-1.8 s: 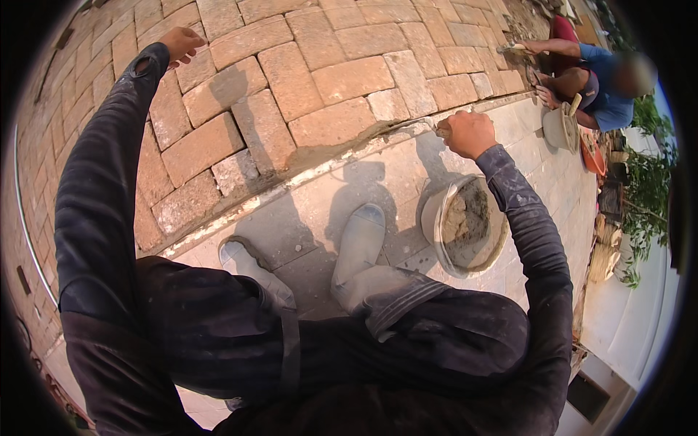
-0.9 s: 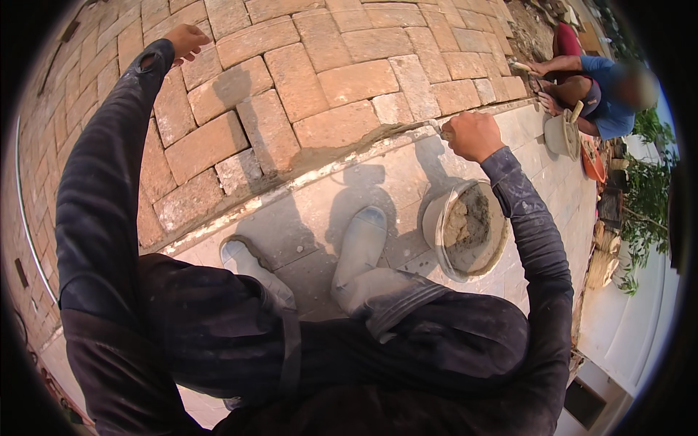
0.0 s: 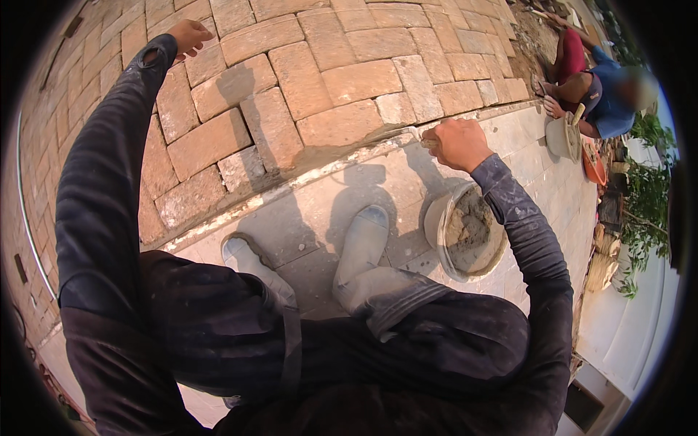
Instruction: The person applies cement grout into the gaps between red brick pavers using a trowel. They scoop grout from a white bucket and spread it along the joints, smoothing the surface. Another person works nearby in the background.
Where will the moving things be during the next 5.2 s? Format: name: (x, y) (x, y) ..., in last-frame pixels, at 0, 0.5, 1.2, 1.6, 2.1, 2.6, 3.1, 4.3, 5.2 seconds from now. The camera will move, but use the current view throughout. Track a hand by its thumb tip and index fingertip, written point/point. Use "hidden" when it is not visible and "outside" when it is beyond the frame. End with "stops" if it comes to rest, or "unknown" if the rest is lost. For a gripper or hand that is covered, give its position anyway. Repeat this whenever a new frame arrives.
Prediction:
metal trowel with wooden handle: (408, 132) (412, 131) (406, 132) (408, 131) (417, 128) (413, 132) (410, 135) (396, 80) (412, 114)
left hand: (213, 33)/(206, 36) (213, 33)/(205, 36) (211, 33)/(205, 34) (211, 33)/(204, 35) (210, 34)/(204, 36) (211, 35)/(203, 37) (209, 39)/(203, 39) (92, 163)/(91, 165) (163, 121)/(160, 110)
right hand: (434, 151)/(431, 141) (440, 149)/(438, 143) (436, 146)/(436, 148) (437, 145)/(437, 145) (444, 148)/(440, 141) (442, 151)/(441, 138) (448, 125)/(443, 115) (415, 60)/(406, 59) (438, 132)/(440, 120)

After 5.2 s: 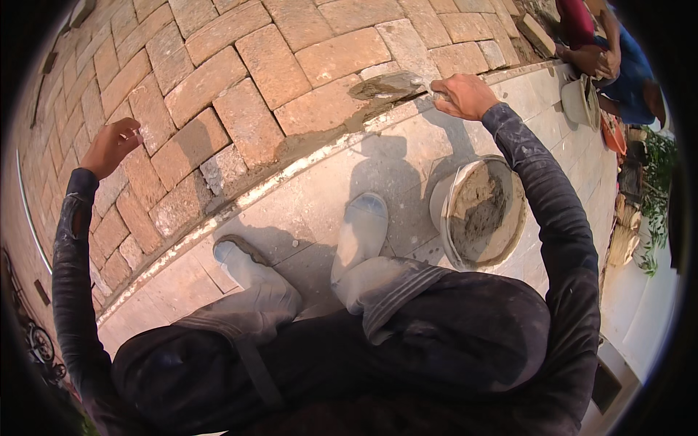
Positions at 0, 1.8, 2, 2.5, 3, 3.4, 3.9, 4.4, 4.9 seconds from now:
metal trowel with wooden handle: (406, 85) (424, 98) (418, 101) (420, 98) (410, 104) (433, 97) (423, 96) (419, 102) (399, 112)
left hand: (138, 137)/(135, 127) (133, 129)/(129, 121) (134, 129)/(130, 120) (133, 122)/(130, 112) (126, 69)/(122, 64) (145, 38)/(141, 40) (124, 71)/(121, 75) stops
right hand: (437, 103)/(439, 89) (457, 107)/(459, 103) (453, 108)/(455, 106) (454, 107)/(458, 106) (442, 110)/(442, 107) (465, 106)/(466, 103) (460, 101)/(458, 98) (450, 109)/(452, 106) (428, 124)/(430, 115)

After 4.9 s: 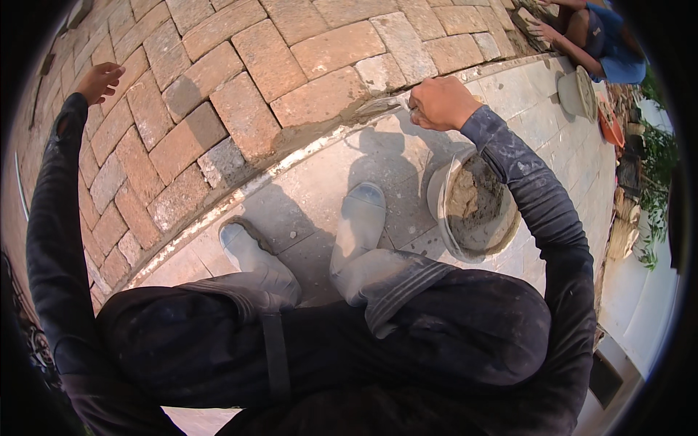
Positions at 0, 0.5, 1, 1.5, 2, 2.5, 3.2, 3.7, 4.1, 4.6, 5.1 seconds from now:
metal trowel with wooden handle: (393, 102) (401, 93) (410, 87) (438, 79) (431, 80) (421, 89) (441, 75) (414, 95) (404, 95) (392, 102) (392, 101)
right hand: (422, 113)/(424, 105) (434, 104)/(436, 95) (443, 92)/(444, 90) (469, 86)/(468, 83) (463, 85)/(461, 85) (457, 90)/(457, 89) (464, 98)/(473, 94) (439, 118)/(453, 117) (425, 122)/(437, 119) (422, 126)/(430, 119) (423, 122)/(430, 115)

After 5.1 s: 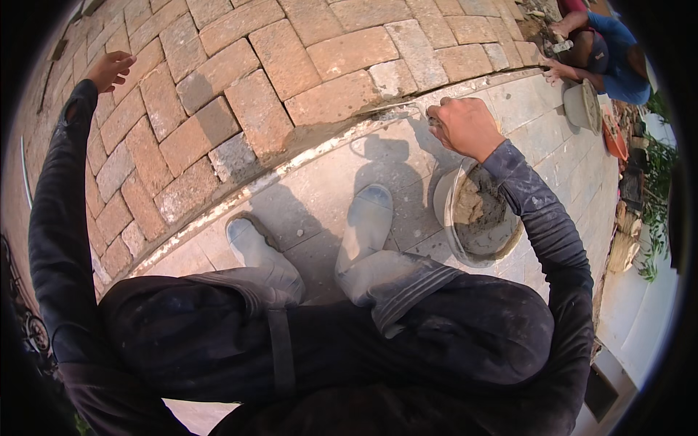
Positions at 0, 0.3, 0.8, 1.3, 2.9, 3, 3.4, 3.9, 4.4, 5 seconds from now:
metal trowel with wooden handle: (406, 106) (400, 109) (409, 100) (403, 83) (335, 122) (332, 124) (371, 115) (419, 105) (368, 122) (424, 102)
left hand: (135, 57)/(130, 61) (133, 59)/(129, 62) (136, 57)/(132, 61) (132, 66)/(128, 70) (119, 93)/(118, 97) (118, 93)/(117, 98) (121, 99)/(118, 103) (134, 74)/(131, 78) (119, 89)/(117, 94) (128, 78)/(124, 83)
right hand: (435, 128)/(441, 121) (432, 128)/(437, 123) (436, 117)/(441, 109) (433, 89)/(435, 80) (368, 114)/(371, 103) (358, 125)/(362, 115) (389, 124)/(391, 114) (441, 114)/(445, 104) (384, 137)/(386, 124) (446, 113)/(449, 103)

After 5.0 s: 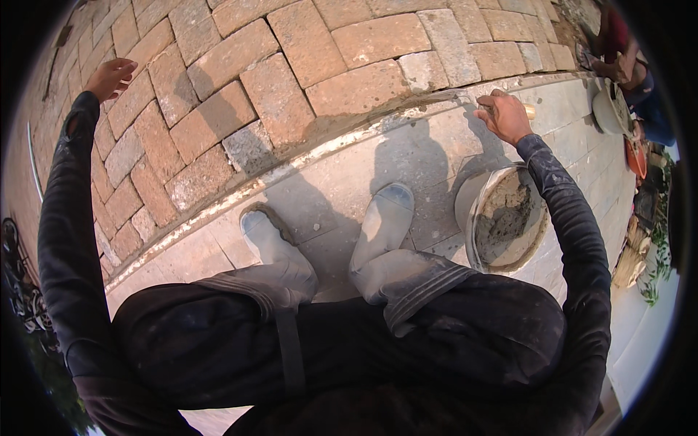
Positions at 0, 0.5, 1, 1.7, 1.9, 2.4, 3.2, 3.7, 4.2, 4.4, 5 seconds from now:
metal trowel with wooden handle: (454, 98) (485, 90) (483, 83) (455, 91) (472, 88) (469, 83) (425, 86) (385, 101) (349, 123) (364, 108) (359, 133)
left hand: (135, 63)/(131, 67) (132, 64)/(129, 67) (132, 60)/(130, 63) (126, 63)/(124, 67) (127, 65)/(125, 67) (135, 54)/(132, 57) (128, 72)/(126, 76) (126, 74)/(124, 76) stops
right hand: (475, 113)/(480, 102) (504, 107)/(506, 97) (505, 97)/(507, 88) (483, 101)/(487, 103) (501, 102)/(505, 106) (497, 95)/(499, 99) (456, 92)/(461, 97) (417, 105)/(421, 102) (384, 127)/(385, 115) (394, 116)/(398, 106) (385, 155)/(387, 141)

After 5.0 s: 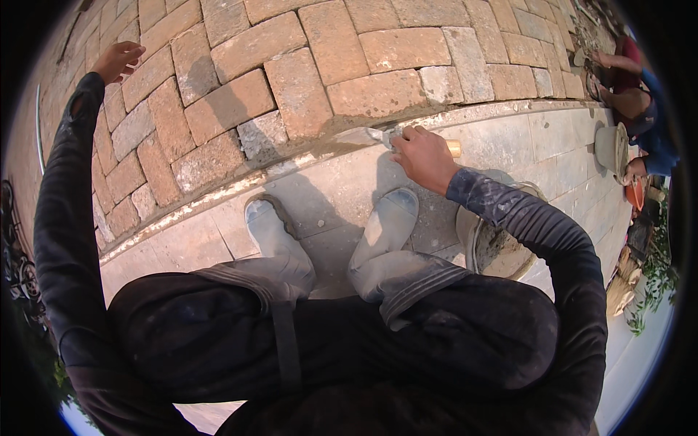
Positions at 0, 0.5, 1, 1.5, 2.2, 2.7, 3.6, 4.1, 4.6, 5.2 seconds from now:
metal trowel with wooden handle: (373, 136) (418, 117) (433, 121) (459, 108) (478, 103) (569, 182) (498, 257) (508, 272) (521, 128) (495, 119)
left hand: (143, 48)/(140, 51) (148, 38)/(144, 41) (154, 29)/(150, 32) (150, 34)/(146, 37) (152, 31)/(149, 35) outside (207, 9)/(203, 11) (216, 5)/(209, 8) (170, 24)/(166, 23) (122, 76)/(119, 77)
right hand: (395, 160)/(399, 147) (442, 135)/(443, 122) (457, 142)/(459, 130) (479, 127)/(481, 117) (501, 118)/(500, 108) (568, 227)/(573, 231) (495, 285)/(489, 296) (507, 301)/(498, 304) (542, 164)/(546, 161) (517, 138)/(519, 133)

